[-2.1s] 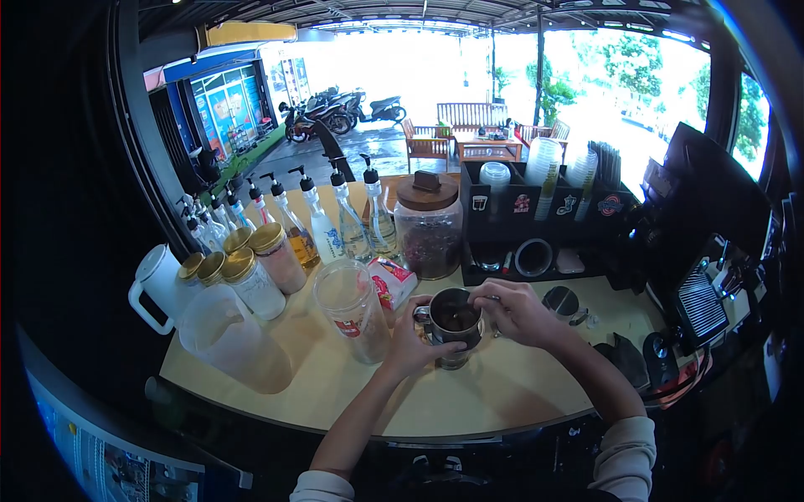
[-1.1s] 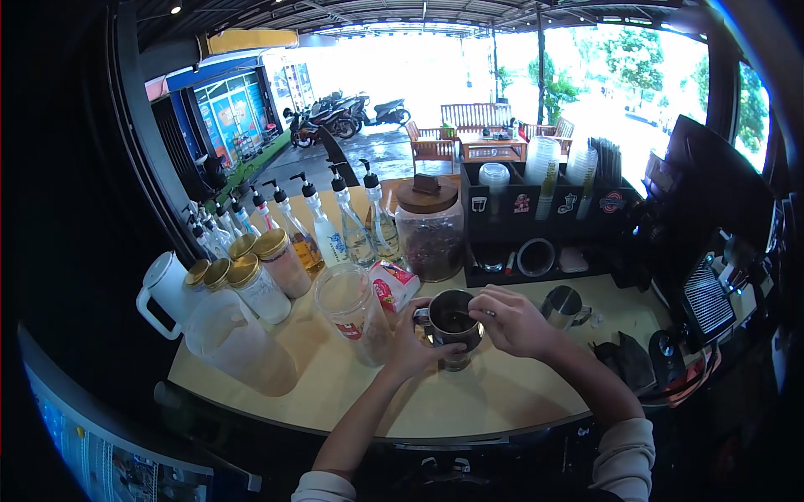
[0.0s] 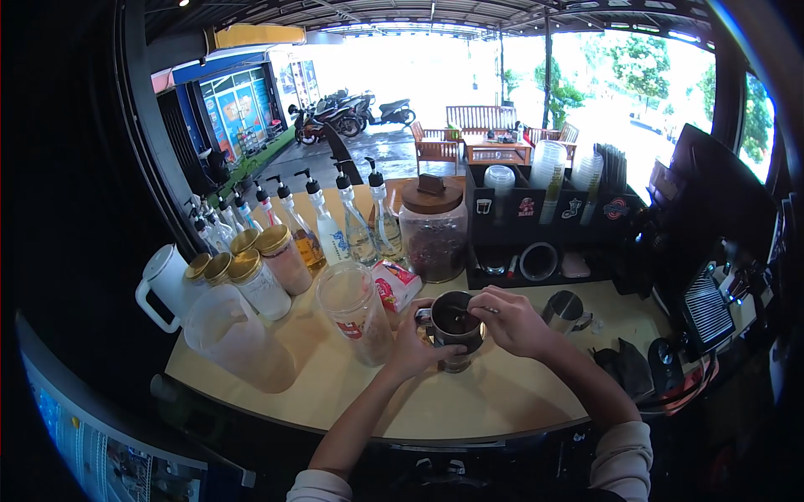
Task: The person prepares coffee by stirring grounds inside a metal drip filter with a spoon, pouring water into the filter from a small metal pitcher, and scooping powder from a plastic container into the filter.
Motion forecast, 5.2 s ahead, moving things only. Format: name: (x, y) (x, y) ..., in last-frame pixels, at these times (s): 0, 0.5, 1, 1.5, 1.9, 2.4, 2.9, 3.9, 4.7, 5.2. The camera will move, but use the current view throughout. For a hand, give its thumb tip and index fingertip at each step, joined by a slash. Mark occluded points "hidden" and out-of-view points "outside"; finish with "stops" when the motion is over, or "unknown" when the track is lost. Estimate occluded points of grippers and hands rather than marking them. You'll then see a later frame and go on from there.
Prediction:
left hand: (463, 350)/(435, 301) (463, 348)/(414, 304) (475, 337)/(426, 286) (477, 339)/(436, 290) (460, 346)/(440, 294) (468, 339)/(432, 283) (475, 337)/(440, 292) (461, 350)/(449, 295) stops

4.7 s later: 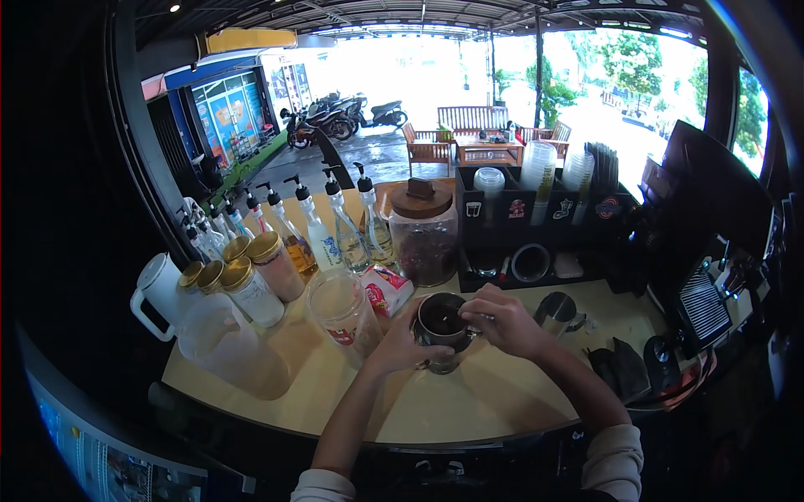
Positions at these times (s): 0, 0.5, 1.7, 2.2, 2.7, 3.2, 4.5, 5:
metal spoon: (467, 315) (468, 313) (463, 318) (465, 317) (467, 323) (465, 332) (465, 311) (476, 307)
left hand: (454, 354)/(440, 300) (453, 353)/(440, 300) (451, 346)/(440, 288) (453, 342)/(438, 286) (454, 335)/(429, 284) (455, 331)/(427, 284) (443, 344)/(427, 290) (465, 338)/(440, 289)
right hand: (464, 324)/(462, 318) (469, 323)/(466, 316) (462, 326)/(459, 321) (471, 318)/(464, 317) (471, 331)/(463, 328) (470, 345)/(459, 338) (469, 314)/(463, 312) (472, 315)/(466, 314)

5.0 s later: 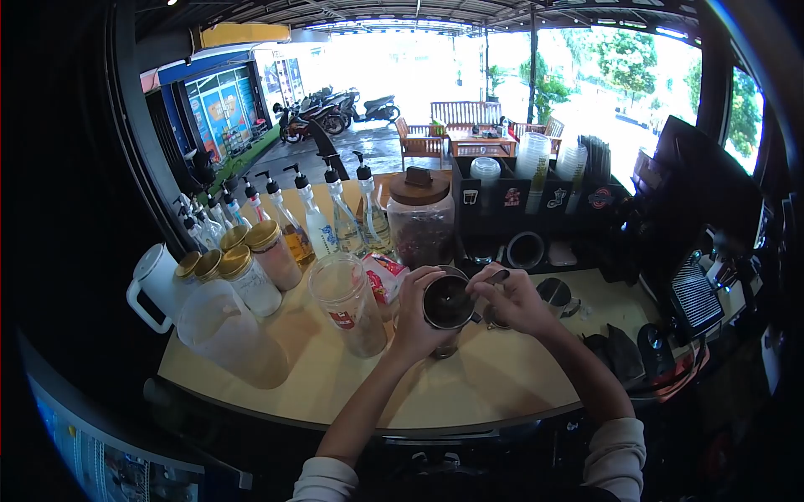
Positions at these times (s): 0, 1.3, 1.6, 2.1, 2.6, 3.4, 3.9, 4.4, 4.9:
metal spoon: (476, 287) (467, 276) (464, 278) (464, 272) (464, 284) (447, 279) (434, 277) (418, 274) (416, 280)
small metal pitcher: (553, 297) (553, 297) (553, 297) (553, 297) (553, 297) (548, 303) (549, 287) (493, 258) (473, 253)
left hand: (465, 319)/(441, 271) (447, 324)/(449, 264) (444, 323)/(440, 262) (453, 321)/(431, 269) (454, 321)/(430, 268) (453, 287)/(448, 285) (442, 272)/(437, 283) (417, 275)/(419, 278) (407, 279)/(411, 281)
right hand: (472, 295)/(467, 294) (469, 283)/(464, 283) (466, 281)/(463, 285) (467, 265)/(465, 269) (455, 288)/(456, 284) (570, 304)/(570, 303) (573, 275)/(573, 283) (510, 242)/(524, 242) (480, 240)/(496, 230)

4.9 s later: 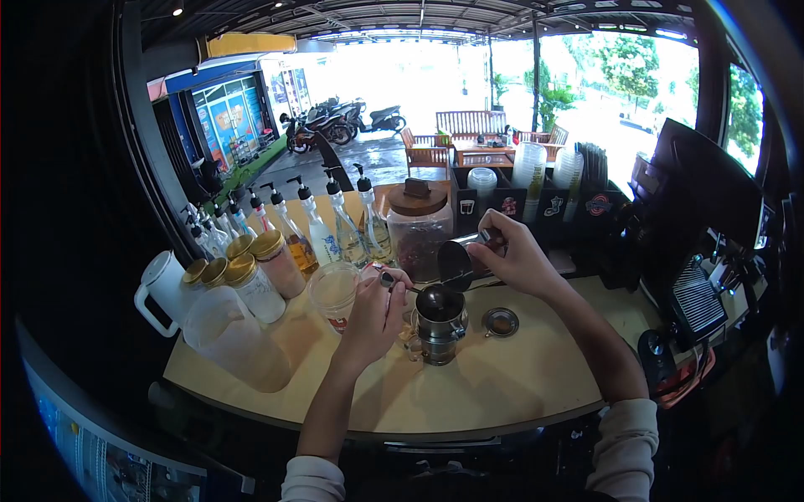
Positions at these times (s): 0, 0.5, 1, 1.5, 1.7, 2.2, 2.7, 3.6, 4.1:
small metal pitcher: (462, 261) (458, 266) (453, 266) (454, 267) (453, 267) (449, 263) (454, 261) (470, 266) (544, 308)
right hand: (470, 249)/(486, 239) (463, 253)/(481, 243) (461, 255)/(475, 242) (460, 255)/(474, 243) (458, 256)/(473, 243) (455, 254)/(466, 238) (465, 251)/(477, 236) (481, 254)/(496, 242) (560, 292)/(567, 297)

